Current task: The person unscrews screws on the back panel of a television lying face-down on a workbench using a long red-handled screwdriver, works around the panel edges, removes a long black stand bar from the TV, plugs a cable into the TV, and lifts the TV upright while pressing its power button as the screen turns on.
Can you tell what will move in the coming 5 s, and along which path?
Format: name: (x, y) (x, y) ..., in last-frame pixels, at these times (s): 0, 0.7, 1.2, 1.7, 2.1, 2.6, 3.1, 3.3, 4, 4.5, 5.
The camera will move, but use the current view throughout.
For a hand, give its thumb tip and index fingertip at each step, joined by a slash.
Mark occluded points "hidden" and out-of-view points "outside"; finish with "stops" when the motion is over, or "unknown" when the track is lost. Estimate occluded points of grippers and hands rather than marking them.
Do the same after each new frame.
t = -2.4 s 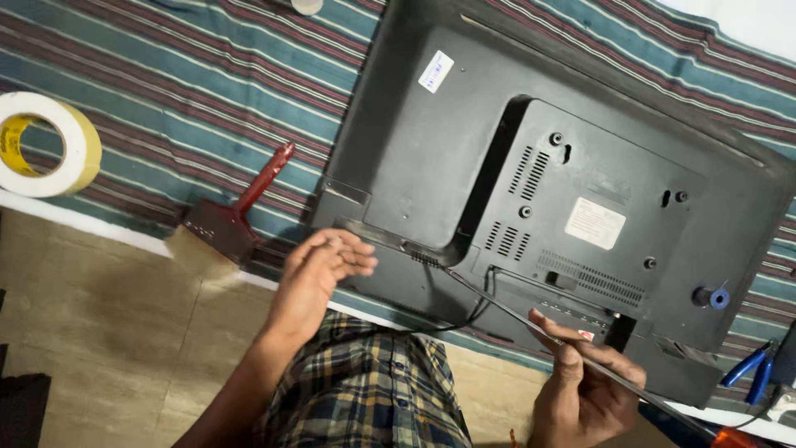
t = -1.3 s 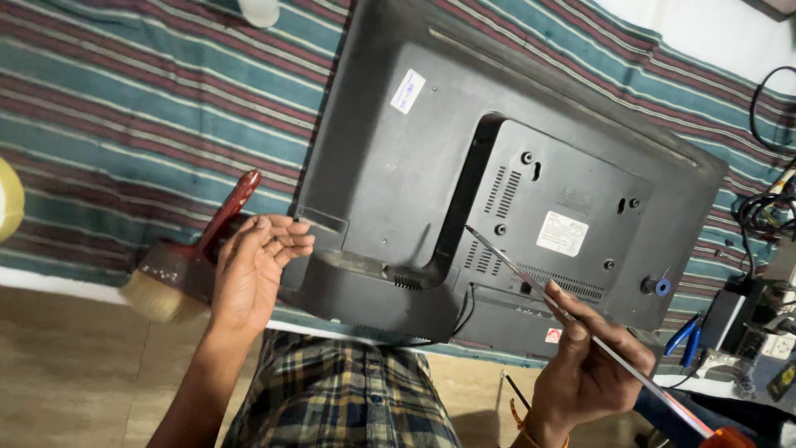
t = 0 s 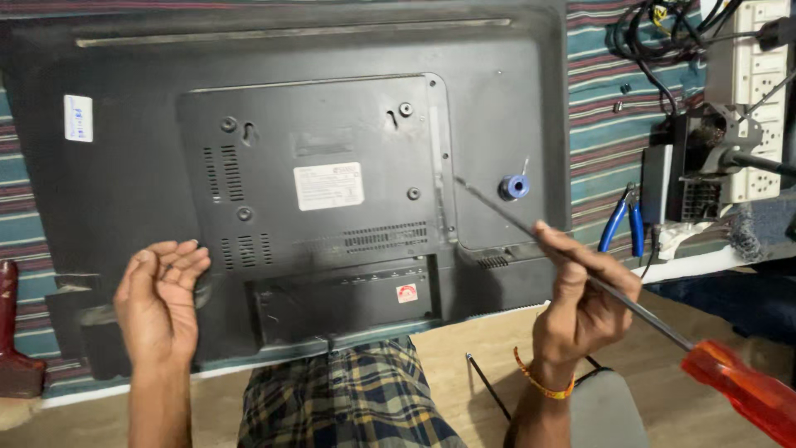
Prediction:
long red-handled screwdriver: (653, 321) (674, 277) (614, 176) (540, 128) (512, 144) (476, 165) (564, 319) (567, 379) outside outside outside
left hand: (148, 254)/(169, 249) (110, 236)/(152, 257) (172, 243)/(190, 282) (200, 274)/(220, 306) (243, 244)/(230, 281) (232, 173)/(230, 208) (124, 242)/(156, 255) (104, 256)/(139, 272) (118, 274)/(146, 297) (262, 313)/(281, 329) (294, 328)/(310, 341)
right hand: (578, 260)/(586, 254) (591, 239)/(593, 236) (612, 133)/(613, 137) (592, 80)/(595, 84) unknown

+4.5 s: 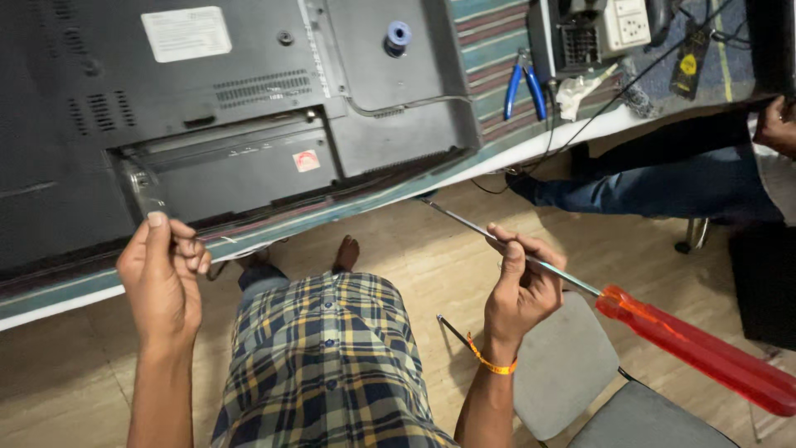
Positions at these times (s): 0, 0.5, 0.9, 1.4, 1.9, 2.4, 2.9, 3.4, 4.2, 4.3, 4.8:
long red-handled screwdriver: (585, 286) (621, 274) (524, 198) (350, 234) (160, 315) (146, 351) (169, 330) (162, 272) (119, 363) (133, 371) (185, 365)
left hand: (156, 215)/(184, 235) (206, 242)/(227, 256) (248, 263)/(272, 272) (137, 329)/(174, 331) outside/(35, 378) outside/(40, 339) outside outside outside outside/(7, 265) (2, 251)/(35, 263)
right hand: (516, 242)/(522, 237) (568, 219)/(571, 216) (503, 187)/(506, 182) (286, 231)/(296, 226) (92, 297)/(111, 281) (87, 318)/(103, 304) (110, 294)/(139, 276) (138, 250)/(166, 235) (71, 323)/(92, 306) (82, 328)/(104, 311) (136, 327)/(158, 311)

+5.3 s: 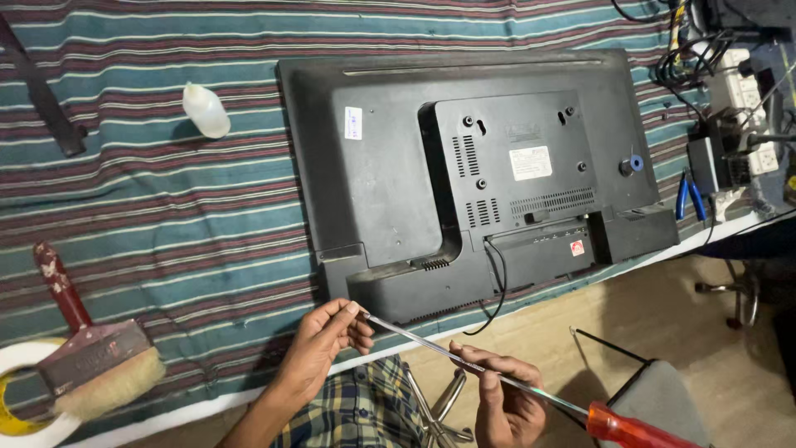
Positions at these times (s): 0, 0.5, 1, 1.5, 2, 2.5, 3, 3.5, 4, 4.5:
long red-handled screwdriver: (560, 402) (556, 402) (582, 403) (617, 423) (542, 352) (474, 288) (576, 383) (579, 391) (600, 417) (583, 420)
left hand: (351, 305)/(365, 317) (355, 280)/(369, 294) (362, 281)/(378, 275) (405, 269)/(424, 269) (418, 247)/(430, 250) (385, 250)/(398, 252) (346, 242)/(362, 246) (382, 251)/(399, 251) (407, 273)/(423, 272) (392, 277)/(407, 275)
right hand: (488, 373)/(493, 363) (487, 365)/(490, 355) (529, 361)/(533, 354) (566, 373)/(568, 364) unknown

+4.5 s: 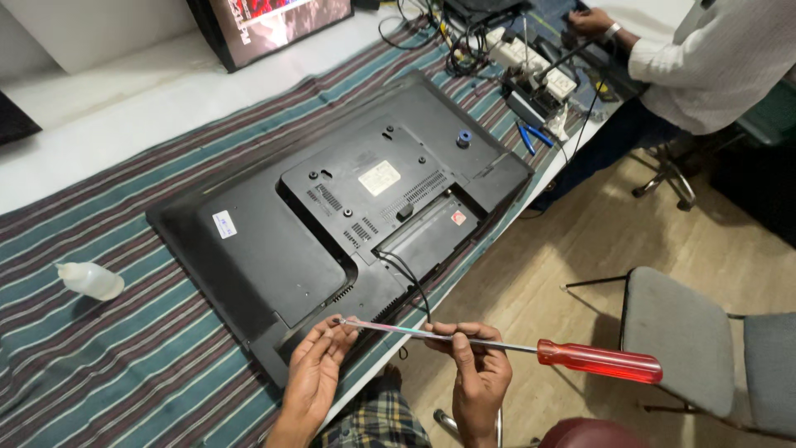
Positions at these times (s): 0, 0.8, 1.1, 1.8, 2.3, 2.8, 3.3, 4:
long red-handled screwdriver: (510, 347) (596, 315) (608, 304) (581, 282) (566, 280) (563, 284) (550, 278) (448, 273)
left hand: (326, 331)/(340, 322) (345, 283)/(388, 269) (334, 284)/(382, 263) (379, 301)/(383, 285) (371, 308)/(378, 296) (367, 307)/(380, 301) (352, 313)/(367, 308) (146, 417)/(143, 408)
right hand: (462, 336)/(459, 327) (550, 309)/(550, 300) (563, 298)/(563, 290) (541, 280)/(539, 274) (531, 281)/(528, 274) (527, 285)/(523, 277) (518, 279)/(513, 272) (425, 290)/(418, 283)

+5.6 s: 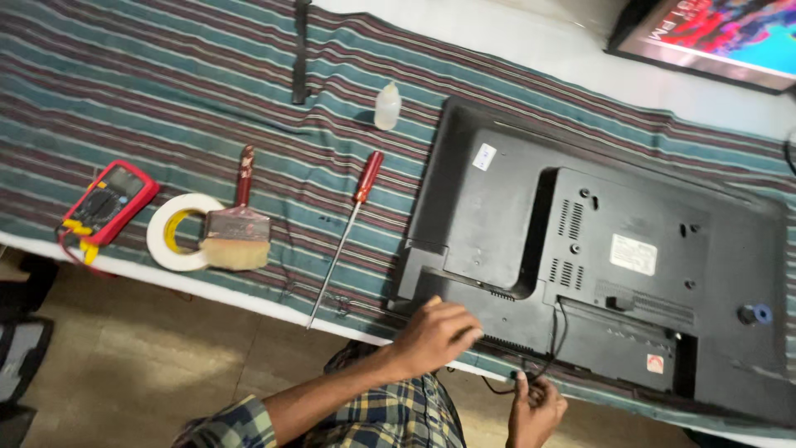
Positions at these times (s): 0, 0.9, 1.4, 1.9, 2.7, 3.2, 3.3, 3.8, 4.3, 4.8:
long black stand bar: (301, 47) hidden hidden hidden (545, 365) (660, 421) (669, 427) (662, 422) (628, 387) (656, 377)
black TV power cable: (555, 355) (525, 376) (522, 385) (525, 391) (539, 391) stops
right hand: (526, 374)/(542, 379) (501, 401)/(521, 392) (471, 393)/(476, 386) (475, 386)/(482, 375) (551, 373)/(547, 362) (654, 416)/(652, 409) (662, 419)/(658, 412) (636, 401)/(651, 399) (608, 386)/(619, 381) (617, 411)/(645, 409)

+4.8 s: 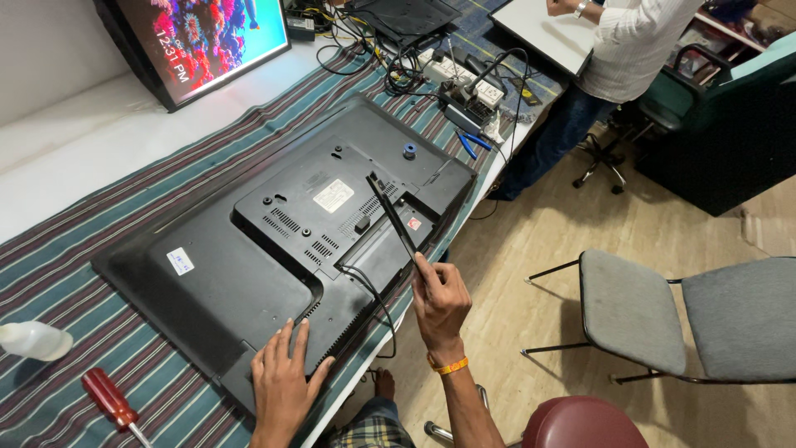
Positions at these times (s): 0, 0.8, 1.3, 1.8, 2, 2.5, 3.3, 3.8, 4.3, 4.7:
long black stand bar: (403, 234) (448, 241) (465, 265) (455, 266) (451, 266) (436, 268) (347, 310) outside outside outside
black TV power cable: (389, 321) (389, 321) (389, 321) (389, 321) (389, 321) (389, 321) (389, 321) (389, 321) (383, 293) (385, 283)
left hand: (330, 360)/(304, 320) (327, 358)/(303, 318) (328, 358)/(303, 320) (331, 357)/(303, 321) (331, 357)/(303, 321) (333, 357)/(304, 322) (300, 367)/(303, 354) outside (179, 439)/(188, 427) (432, 395)/(418, 382)
right hand: (416, 270)/(417, 254) (433, 262)/(442, 258) (446, 263)/(453, 262) (442, 264)/(447, 262) (440, 265)/(445, 264) (432, 266)/(433, 269) (338, 327)/(335, 325) (367, 309)/(364, 299) (388, 335)/(402, 313) (420, 305)/(405, 302)

